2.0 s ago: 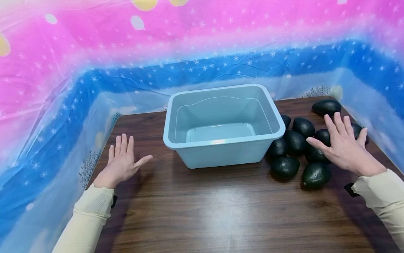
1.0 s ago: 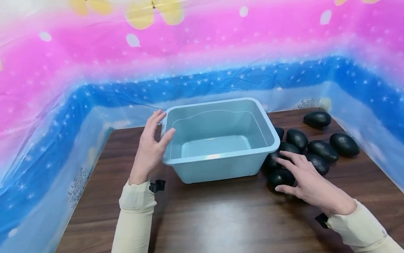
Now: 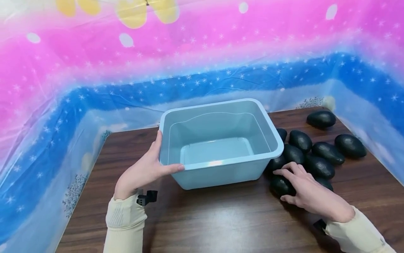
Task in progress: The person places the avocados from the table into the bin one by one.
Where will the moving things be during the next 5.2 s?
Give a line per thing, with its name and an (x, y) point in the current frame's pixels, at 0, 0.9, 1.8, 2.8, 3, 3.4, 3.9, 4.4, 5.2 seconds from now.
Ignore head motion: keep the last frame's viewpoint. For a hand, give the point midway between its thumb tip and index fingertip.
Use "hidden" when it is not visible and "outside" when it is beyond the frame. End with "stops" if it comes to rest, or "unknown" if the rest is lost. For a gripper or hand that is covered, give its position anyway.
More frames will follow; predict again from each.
dark green avocado: (283, 185) (306, 142) (275, 132) (270, 137) (270, 137) (270, 136) (205, 156) stops
right hand: (269, 182) (291, 142) (259, 131) (251, 136) (251, 137) (251, 137) (256, 134) (278, 120) (281, 135)

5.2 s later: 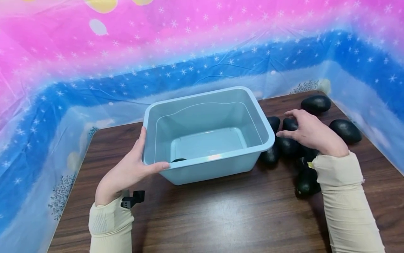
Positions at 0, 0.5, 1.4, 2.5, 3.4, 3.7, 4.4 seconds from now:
dark green avocado: (288, 145) (288, 145) (285, 143) (287, 127) (286, 110) (276, 113) (256, 121)
right hand: (273, 125) (274, 134) (271, 141) (277, 124) (276, 110) (267, 115) (248, 125)

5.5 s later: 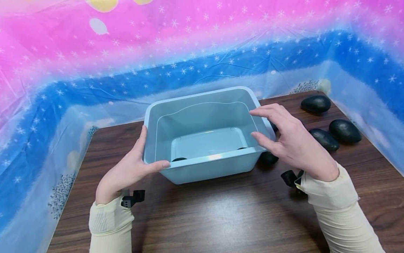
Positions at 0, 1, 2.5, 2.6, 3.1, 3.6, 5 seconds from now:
dark green avocado: (268, 156) (268, 156) (269, 155) (269, 155) (271, 153) (277, 141) (289, 113)
right hand: (246, 125) (273, 109) (249, 147) (249, 147) (253, 147) (263, 136) (276, 110)

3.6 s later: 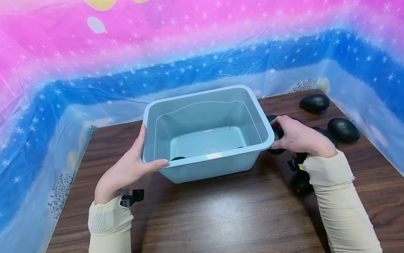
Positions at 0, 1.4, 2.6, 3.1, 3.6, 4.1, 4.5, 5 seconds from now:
dark green avocado: (276, 140) (288, 112) (267, 114) (262, 117) (240, 139) (176, 143) stops
right hand: (262, 135) (275, 109) (257, 116) (251, 119) (250, 119) (258, 114) (276, 103) (285, 106)

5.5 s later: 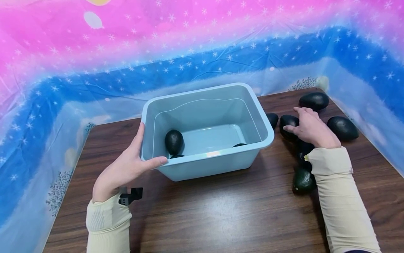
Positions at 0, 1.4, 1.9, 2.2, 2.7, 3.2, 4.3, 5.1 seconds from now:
dark green avocado: (290, 126) (288, 124) (291, 110) (292, 101) (294, 94) (288, 93) (267, 106) (252, 115)
right hand: (281, 117) (278, 120) (279, 107) (282, 100) (286, 94) (281, 97) (260, 109) (246, 118)

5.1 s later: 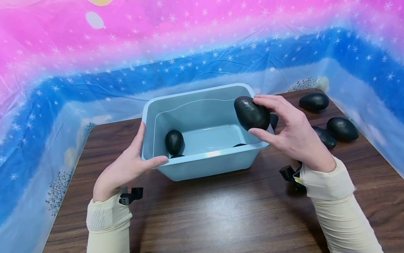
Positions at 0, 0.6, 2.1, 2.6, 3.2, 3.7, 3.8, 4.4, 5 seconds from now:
dark green avocado: (252, 115) (247, 125) (214, 144) stops
dark green avocado: (324, 138) (324, 138) (324, 138) (324, 138) (324, 138) (320, 136) (320, 136) (320, 135) (321, 129)
right hand: (247, 118) (242, 121) (282, 101) (314, 106) (309, 126) (302, 133) (301, 134) (302, 131) (304, 121)

